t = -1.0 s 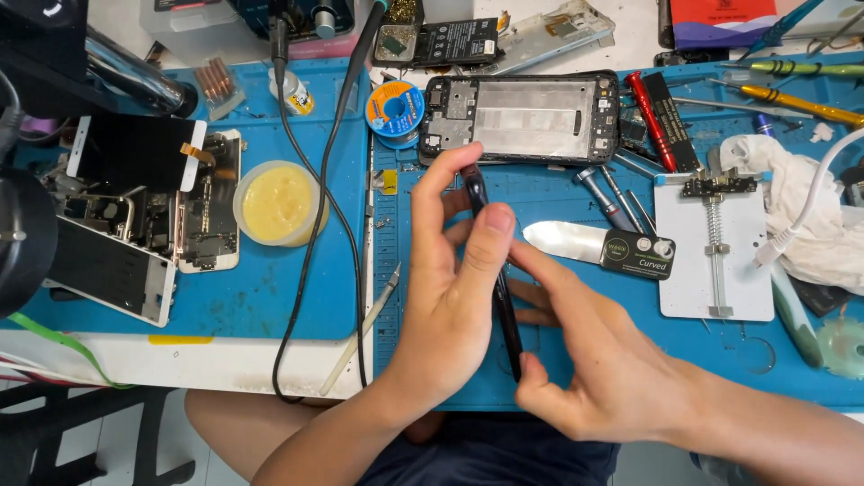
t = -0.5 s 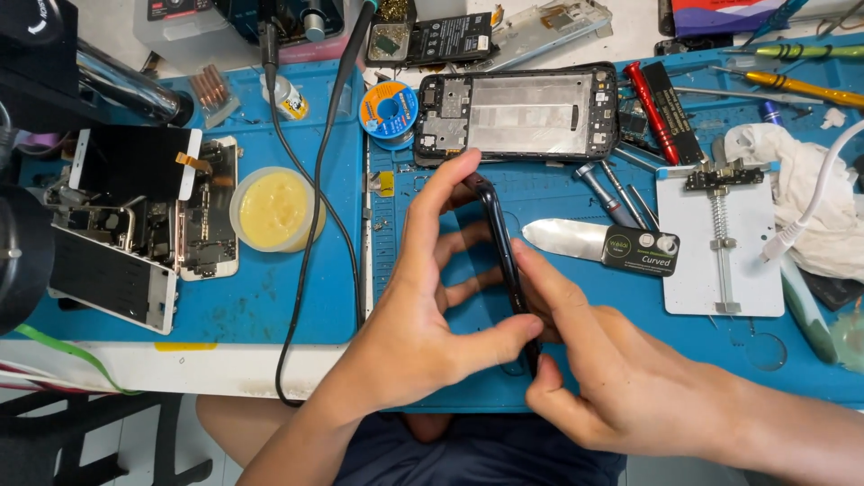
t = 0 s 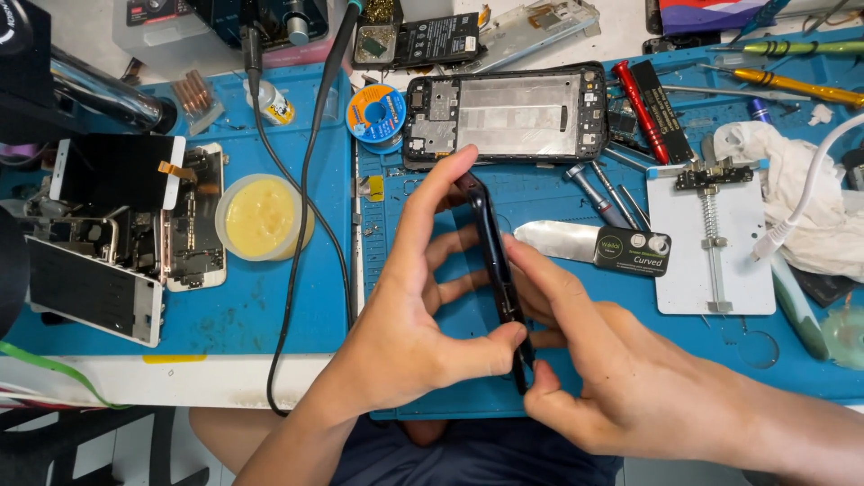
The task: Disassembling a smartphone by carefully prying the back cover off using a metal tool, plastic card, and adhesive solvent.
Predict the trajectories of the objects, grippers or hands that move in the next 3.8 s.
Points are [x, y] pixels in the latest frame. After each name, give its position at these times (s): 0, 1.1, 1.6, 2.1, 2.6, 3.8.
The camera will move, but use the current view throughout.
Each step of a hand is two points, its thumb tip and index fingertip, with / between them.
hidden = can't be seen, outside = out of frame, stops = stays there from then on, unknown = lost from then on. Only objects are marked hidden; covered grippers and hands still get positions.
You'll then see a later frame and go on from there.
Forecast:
black smartphone body: [497, 281] [427, 263] [423, 261] [416, 262] [410, 266] [403, 270]
black phone back cover: [502, 281] [505, 250] [508, 247] [520, 235] [575, 190] [560, 204]
left hand: [516, 332]/[472, 159] [404, 286]/[404, 140] [393, 278]/[404, 140] [378, 260]/[401, 138] [415, 299]/[389, 140] [405, 227]/[389, 174]
right hand: [538, 371]/[504, 237] [551, 345]/[521, 213] [555, 341]/[529, 212] [581, 310]/[546, 192] [624, 264]/[595, 154] [603, 267]/[575, 166]

